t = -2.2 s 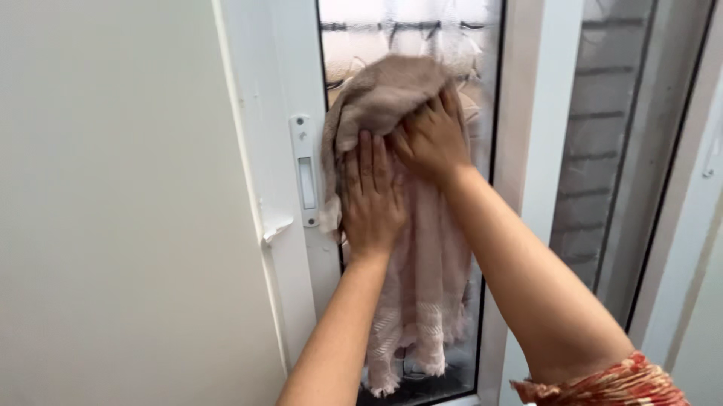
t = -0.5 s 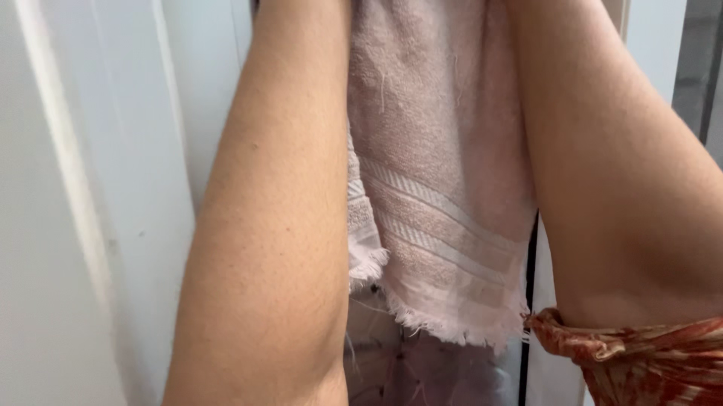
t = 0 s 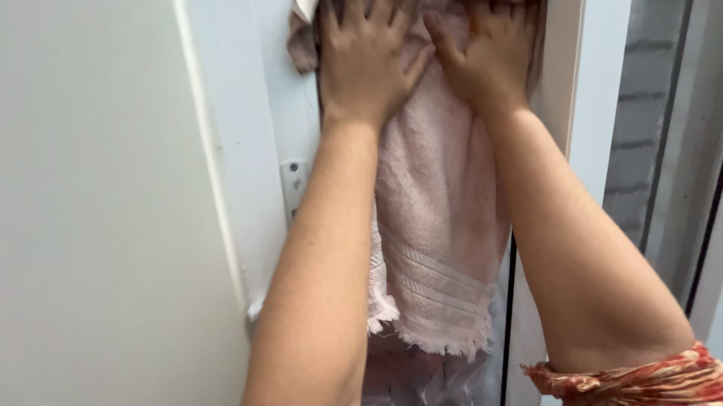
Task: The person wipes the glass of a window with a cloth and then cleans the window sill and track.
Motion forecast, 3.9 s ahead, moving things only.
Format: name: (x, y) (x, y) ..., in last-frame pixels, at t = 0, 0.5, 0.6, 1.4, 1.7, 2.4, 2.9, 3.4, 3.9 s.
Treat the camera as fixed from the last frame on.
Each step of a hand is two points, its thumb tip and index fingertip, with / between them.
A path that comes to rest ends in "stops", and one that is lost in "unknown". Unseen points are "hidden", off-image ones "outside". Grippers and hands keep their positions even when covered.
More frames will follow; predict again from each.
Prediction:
pale pink towel: (435, 152) (437, 125) (440, 130) (445, 192) (447, 235) (452, 311) (453, 361) (437, 392) outside
left hand: (433, 46)/outside (441, 64)/outside (442, 67)/outside (444, 148)/(425, 63) (447, 199)/(429, 123) (451, 284)/(428, 219) (447, 338)/(426, 280) (431, 375)/(413, 335) outside
right hand: (427, 20)/outside (433, 29)/outside (434, 32)/outside (437, 117)/(476, 76) (437, 166)/(474, 122) (434, 255)/(469, 207) (432, 310)/(462, 263) (429, 353)/(450, 312) outside

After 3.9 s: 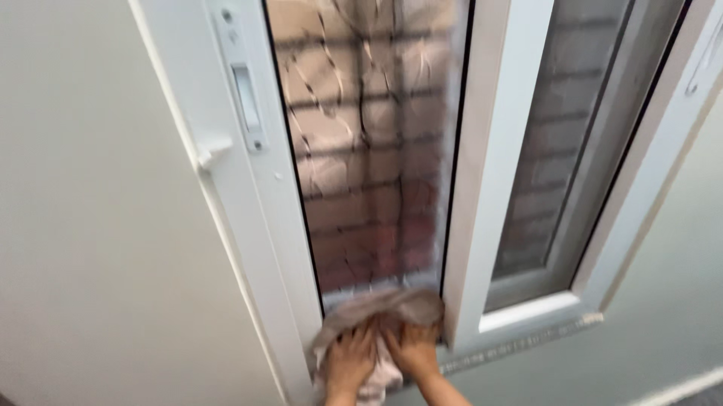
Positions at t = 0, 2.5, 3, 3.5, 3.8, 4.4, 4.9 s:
pale pink towel: (380, 333) hidden hidden (419, 62) (434, 18) (421, 115) (412, 232)

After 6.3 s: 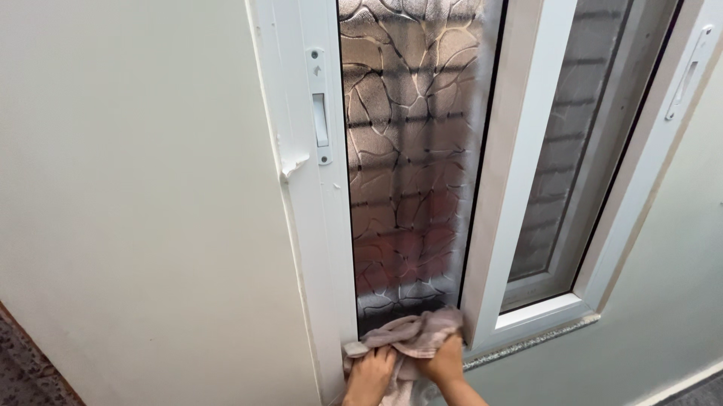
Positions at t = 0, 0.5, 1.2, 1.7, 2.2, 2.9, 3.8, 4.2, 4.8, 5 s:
pale pink towel: (407, 347) (386, 369) (410, 373) (421, 362) (459, 344) (446, 331) (423, 353) (425, 378) (408, 385) (419, 380)
left hand: (387, 364)/(390, 348) (382, 382)/(377, 371) (399, 390)/(389, 362) outside/(438, 405) (441, 377)/(424, 354) (418, 338)/(414, 334) (414, 367)/(408, 365) (410, 375)/(402, 367) (396, 365)/(384, 352) (399, 355)/(392, 347)
right hand: (409, 344)/(429, 325) (378, 378)/(387, 352) (401, 374)/(408, 368) (415, 338)/(405, 337) (458, 320)/(442, 318) (451, 294)/(445, 292) (423, 348)/(423, 335) (424, 344)/(424, 333) (388, 365)/(390, 356) (407, 355)/(411, 349)

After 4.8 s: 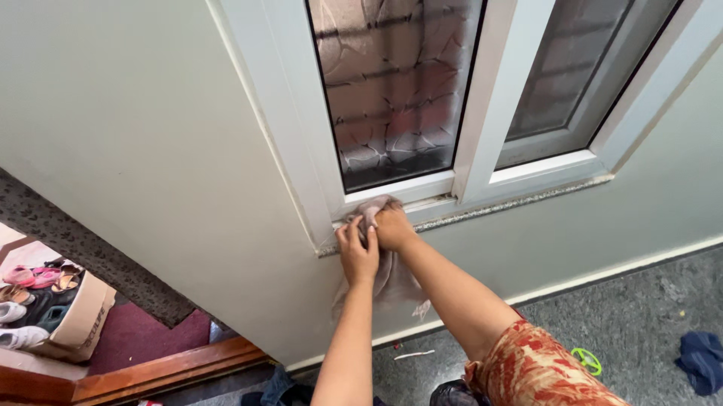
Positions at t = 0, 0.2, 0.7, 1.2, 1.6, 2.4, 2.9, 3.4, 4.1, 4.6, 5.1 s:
pale pink towel: (382, 246) (392, 243) (388, 246) (400, 251) (411, 254) (400, 263) (429, 264) (389, 265) (404, 259) (427, 260) (396, 261)
left hand: (369, 228)/(358, 217) (374, 221)/(369, 214) (370, 222)/(362, 212) (387, 224)/(375, 222) (396, 225)/(384, 222) (381, 238)/(371, 223) (410, 242)/(392, 223) (366, 240)/(354, 232) (390, 244)/(373, 226) (399, 244)/(389, 223) (364, 237)/(360, 237)
right hand: (368, 229)/(372, 222) (386, 222)/(391, 217) (380, 222)/(381, 215) (403, 221)/(405, 216) (408, 219)/(415, 215) (401, 232)/(400, 221) (428, 232)/(426, 217) (380, 243)/(378, 226) (410, 231)/(403, 219) (422, 235)/(424, 224) (383, 240)/(387, 227)

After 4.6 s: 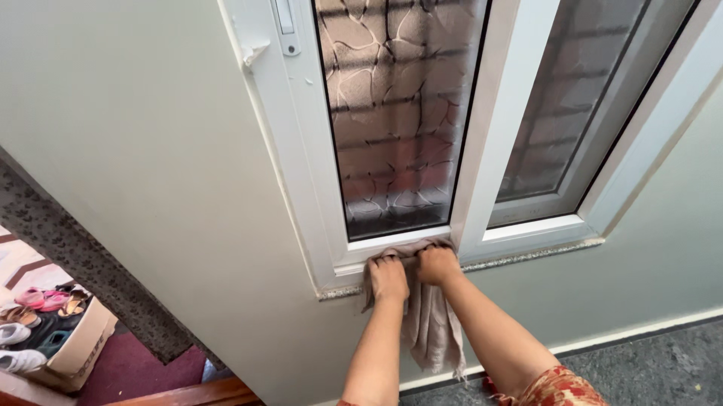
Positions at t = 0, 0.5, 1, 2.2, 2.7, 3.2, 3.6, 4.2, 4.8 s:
pale pink towel: (425, 295) (394, 295) (389, 298) (390, 289) (389, 294) (382, 296) (384, 301) (390, 301) (375, 298)
left hand: (398, 278)/(388, 257) (364, 270)/(360, 270) (361, 262)/(355, 262) (364, 264)/(360, 259) (372, 274)/(369, 266) (357, 270)/(352, 267) (359, 282)/(351, 267) (374, 285)/(362, 266) (352, 281)/(349, 271)
right hand: (421, 270)/(423, 259) (382, 273)/(386, 261) (374, 266)/(375, 255) (375, 266)/(380, 255) (394, 271)/(397, 257) (374, 274)/(374, 263) (391, 282)/(387, 260) (393, 279)/(390, 255) (367, 280)/(368, 263)

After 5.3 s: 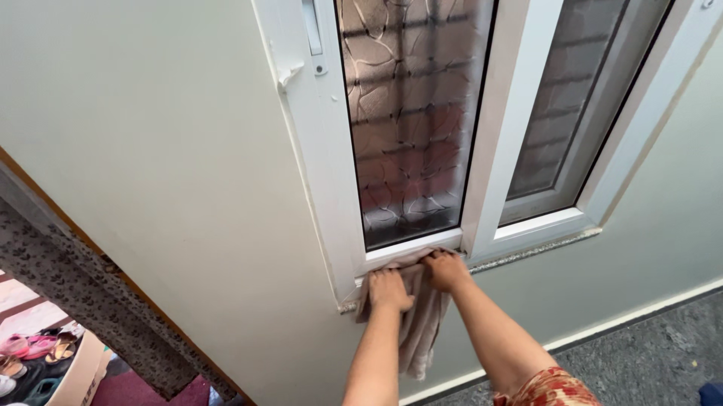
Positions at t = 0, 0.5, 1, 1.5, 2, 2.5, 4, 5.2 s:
pale pink towel: (418, 304) (412, 308) (415, 309) (443, 299) (443, 305) (413, 319) (412, 300) (389, 318)
left hand: (410, 299)/(388, 270) (383, 282)/(376, 282) (391, 287)/(376, 275) (432, 275)/(419, 265) (418, 274)/(404, 275) (387, 287)/(377, 281) (407, 249)/(397, 256) (368, 206)/(364, 184)
right hand: (431, 279)/(422, 260) (403, 281)/(403, 268) (414, 282)/(405, 269) (443, 270)/(443, 259) (431, 277)/(434, 265) (395, 282)/(396, 274) (368, 278)/(369, 265) (353, 302)/(359, 290)

